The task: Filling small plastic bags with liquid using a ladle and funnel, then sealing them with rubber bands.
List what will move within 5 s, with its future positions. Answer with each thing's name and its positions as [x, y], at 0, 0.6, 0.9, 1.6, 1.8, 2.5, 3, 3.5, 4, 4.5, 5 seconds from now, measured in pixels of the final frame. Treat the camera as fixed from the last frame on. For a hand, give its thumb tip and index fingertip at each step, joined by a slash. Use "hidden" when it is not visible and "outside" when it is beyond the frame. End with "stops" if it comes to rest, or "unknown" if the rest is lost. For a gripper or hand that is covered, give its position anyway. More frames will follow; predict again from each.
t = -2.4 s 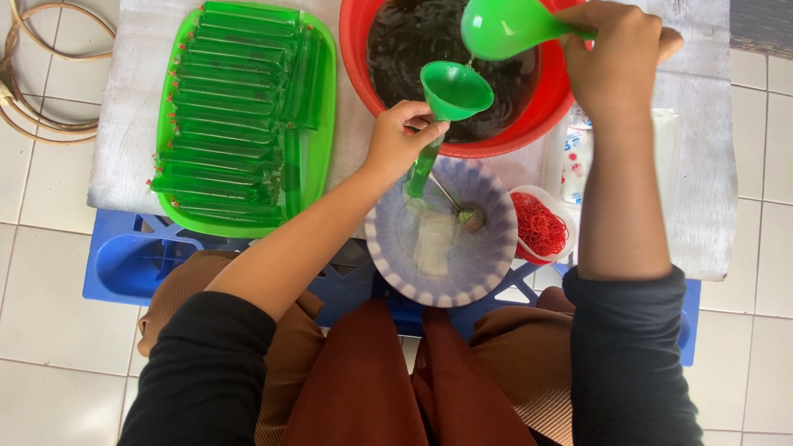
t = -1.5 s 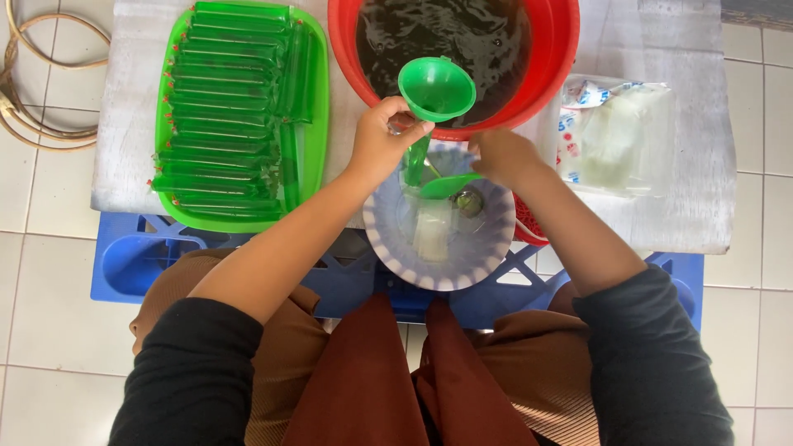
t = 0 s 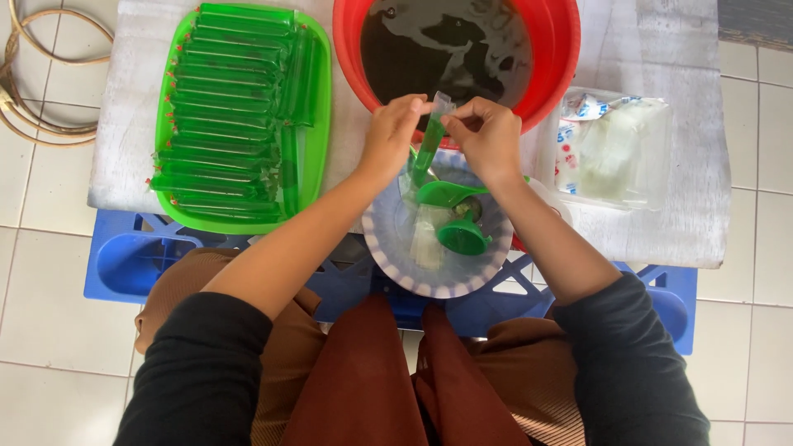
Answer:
plastic bag of green liquid: [429, 144] [434, 137] [427, 147] [438, 182] [432, 174] [434, 174] [437, 198] [445, 199] [436, 199] [430, 202] [427, 197]
left hand: [415, 97]/[435, 105] [431, 84]/[442, 105] [435, 118]/[438, 103] [451, 137]/[451, 142] [453, 143]/[451, 139] [446, 159]/[450, 148] [444, 182]/[436, 175] [453, 141]/[442, 144] [455, 123]/[444, 126] [461, 129]/[454, 128] [447, 115]/[440, 117]
right hand: [447, 118]/[450, 118] [453, 97]/[454, 97] [438, 116]/[438, 108] [468, 135]/[479, 121] [445, 153]/[451, 131] [442, 158]/[465, 143] [450, 197]/[419, 171] [408, 183]/[415, 184] [444, 153]/[428, 164] [455, 136]/[413, 165] [436, 150]/[412, 152]

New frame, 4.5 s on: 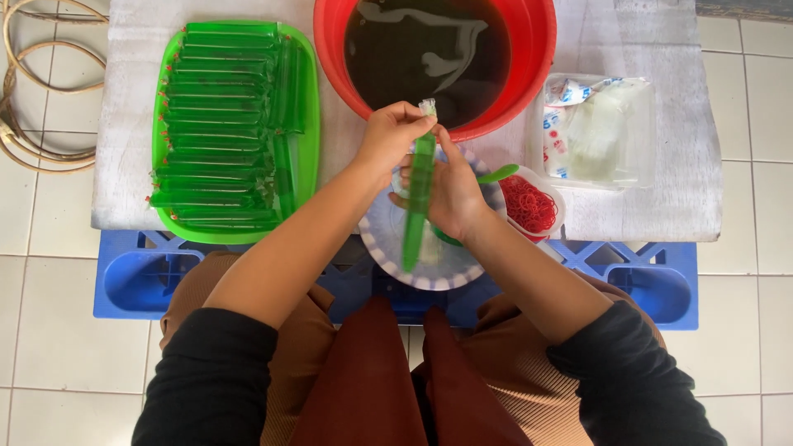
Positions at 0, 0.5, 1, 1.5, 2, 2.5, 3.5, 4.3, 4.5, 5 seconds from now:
plastic bag of green liquid: [419, 196] [415, 191] [412, 188] [392, 186] [389, 189] [399, 174] [419, 194] [408, 204] [404, 205] [404, 210]
red rubber band: hidden hidden hidden hidden hidden hidden hidden [551, 190] [546, 183] [542, 168]
left hand: [443, 122]/[436, 122] [429, 110]/[423, 112] [426, 113]/[422, 118] [422, 116]/[417, 119] [420, 124]/[418, 126] [432, 100]/[425, 106] [447, 152]/[441, 157] [436, 162]/[434, 164] [437, 164]/[434, 170] [438, 166]/[435, 171]
right hand: [437, 129]/[399, 160] [420, 144]/[398, 148] [392, 160]/[403, 167] [439, 124]/[439, 119] [437, 114]/[435, 113] [436, 130]/[414, 139] [518, 197]/[510, 193] [544, 191]/[545, 190] [548, 184]/[553, 181] [547, 173]/[548, 170]

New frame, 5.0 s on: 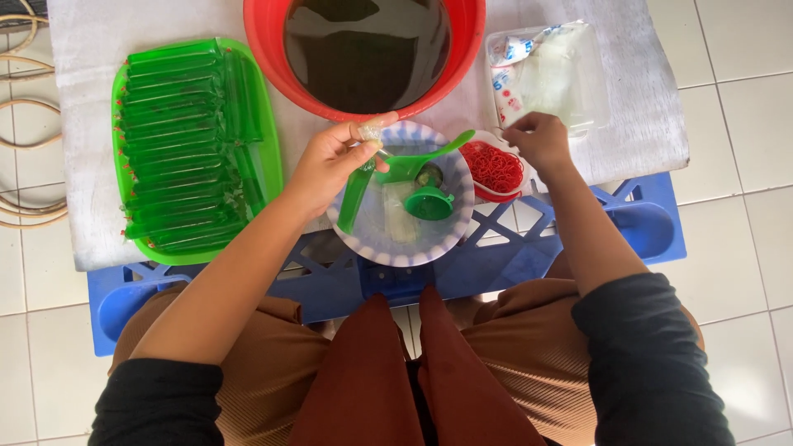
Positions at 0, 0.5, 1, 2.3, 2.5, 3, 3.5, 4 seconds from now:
plastic bag of green liquid: [356, 192] [365, 200] [345, 169] [395, 98] [414, 258] [340, 210] [349, 185] [375, 189]
red rubber band: [501, 130] [396, 143] [362, 142] [389, 148] [386, 149] [398, 158] [406, 145] [398, 148]
left hand: [379, 143]/[378, 148] [385, 138]/[382, 141] [348, 123]/[345, 122] [382, 133]/[383, 127] [379, 147]/[377, 137] [391, 162]/[389, 154] [393, 153]/[391, 146] [385, 156]/[383, 148]
right hand: [507, 134]/[508, 131] [399, 146]/[399, 144] [384, 139]/[385, 143] [401, 194]/[397, 191] [409, 175]/[402, 177] [436, 154]/[429, 164] [410, 152]/[417, 126] [407, 151]/[416, 113]

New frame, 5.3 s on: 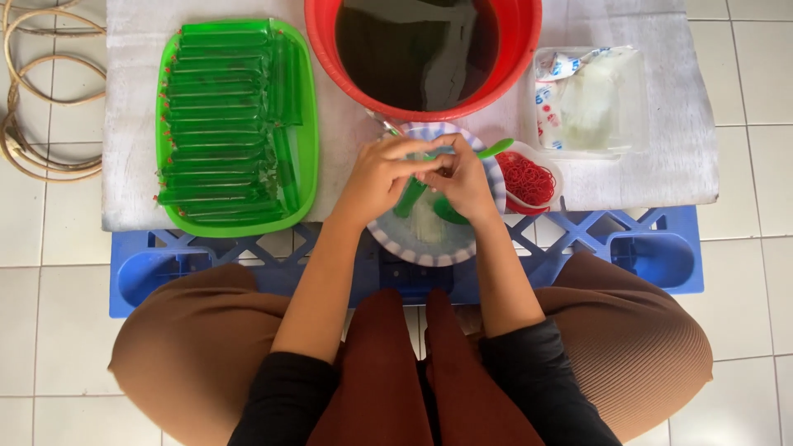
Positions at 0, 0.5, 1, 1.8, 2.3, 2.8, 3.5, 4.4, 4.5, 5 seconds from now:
red rubber band: [434, 159] [412, 190] [410, 189] hidden hidden hidden [413, 182] stops
left hand: [408, 161]/[446, 164] [411, 186]/[418, 191] [407, 181]/[408, 182] [403, 188]/[395, 193] [396, 190]/[386, 207] [404, 185]/[417, 166] [414, 177]/[417, 170] [430, 194]/[426, 189] [429, 190]/[427, 187] [413, 172]/[416, 174]
right hand: [417, 178]/[432, 147] [408, 204]/[408, 172] [418, 194]/[410, 188] [427, 185]/[424, 191] [421, 186]/[418, 188] [426, 185]/[425, 185] [417, 184]/[425, 179] [419, 177]/[426, 186] [421, 177]/[431, 183] [425, 195]/[426, 200]

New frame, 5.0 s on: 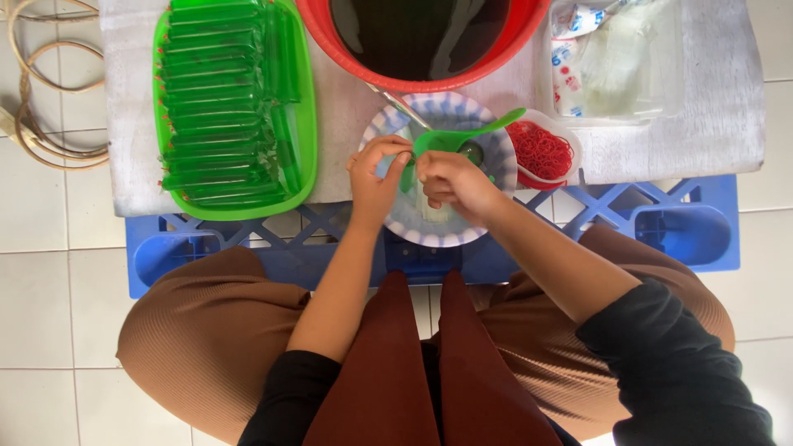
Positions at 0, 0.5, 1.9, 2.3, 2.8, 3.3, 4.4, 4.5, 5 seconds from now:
green plastic funnel: [457, 178] [457, 178] [457, 178] [457, 178] [457, 178] [457, 178] [457, 178] [457, 178] [451, 137]
plastic bag of green liquid: [406, 173] [405, 174] [415, 169] [294, 126] [251, 179] [266, 137] [268, 149] stops
red rubber band: [413, 157] hidden [429, 154] [247, 116] hidden hidden hidden hidden hidden
empty clear plastic bag: hidden hidden hidden hidden hidden hidden [343, 129] [350, 139] [378, 124]
left hand: [409, 151]/[412, 153] [421, 156]/[421, 158] [430, 164]/[422, 157] [265, 119]/[242, 108] [272, 155]/[277, 132] [282, 152]/[280, 140] [357, 125]/[365, 107] [342, 127]/[359, 110] [393, 134]/[384, 128]
right hand: [422, 175]/[424, 181] [427, 151]/[414, 135] [431, 148]/[444, 148] [449, 144]/[456, 143] [449, 157]/[455, 156] [434, 213]/[427, 208] [433, 222]/[410, 217] [446, 188]/[434, 182] [480, 172]/[465, 145]

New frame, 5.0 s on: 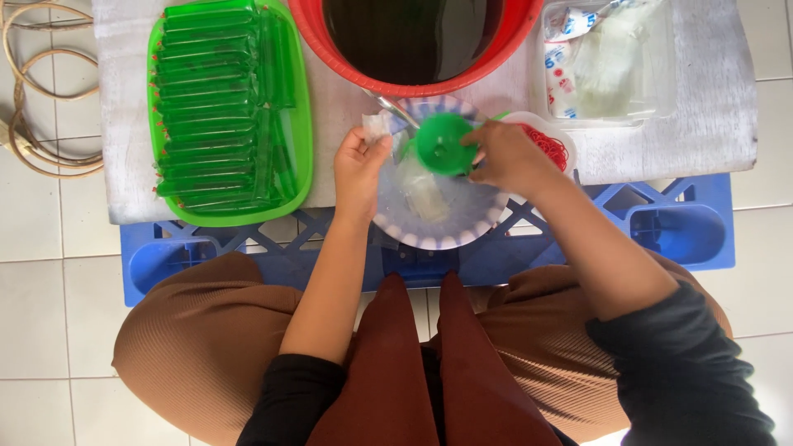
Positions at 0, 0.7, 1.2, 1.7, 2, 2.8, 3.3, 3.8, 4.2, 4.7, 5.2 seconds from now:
green plastic ladle: [443, 142] [443, 142] [443, 142] [443, 142] [443, 142] [443, 142] [443, 142] [443, 142] [444, 152] [444, 157] [480, 48]
green plastic funnel: [446, 144] [454, 96] [459, 99] [463, 102] [463, 106] [460, 110] [463, 109] [451, 108] [419, 114] [342, 68] [325, 22]
empty clear plastic bag: [375, 129] [424, 164] [422, 167] [423, 169] [424, 171] [432, 174] [431, 172] [426, 170] [424, 193] [380, 147] [389, 137]
left hand: [390, 138]/[381, 132] [428, 165]/[431, 155] [422, 164]/[429, 154] [422, 164]/[430, 154] [428, 168]/[433, 162] [437, 177]/[437, 172] [433, 177]/[433, 171] [436, 167]/[439, 157] [416, 160]/[413, 154] [388, 132]/[378, 130] [390, 113]/[380, 106]
right hand: [478, 175]/[462, 148] [470, 104]/[484, 109] [481, 92]/[481, 104] [478, 96]/[483, 110] [475, 100]/[481, 112] [472, 103]/[481, 113] [478, 101]/[479, 110] [457, 124]/[464, 115] [441, 167]/[430, 97] [460, 158]/[455, 151] [516, 54]/[509, 51]

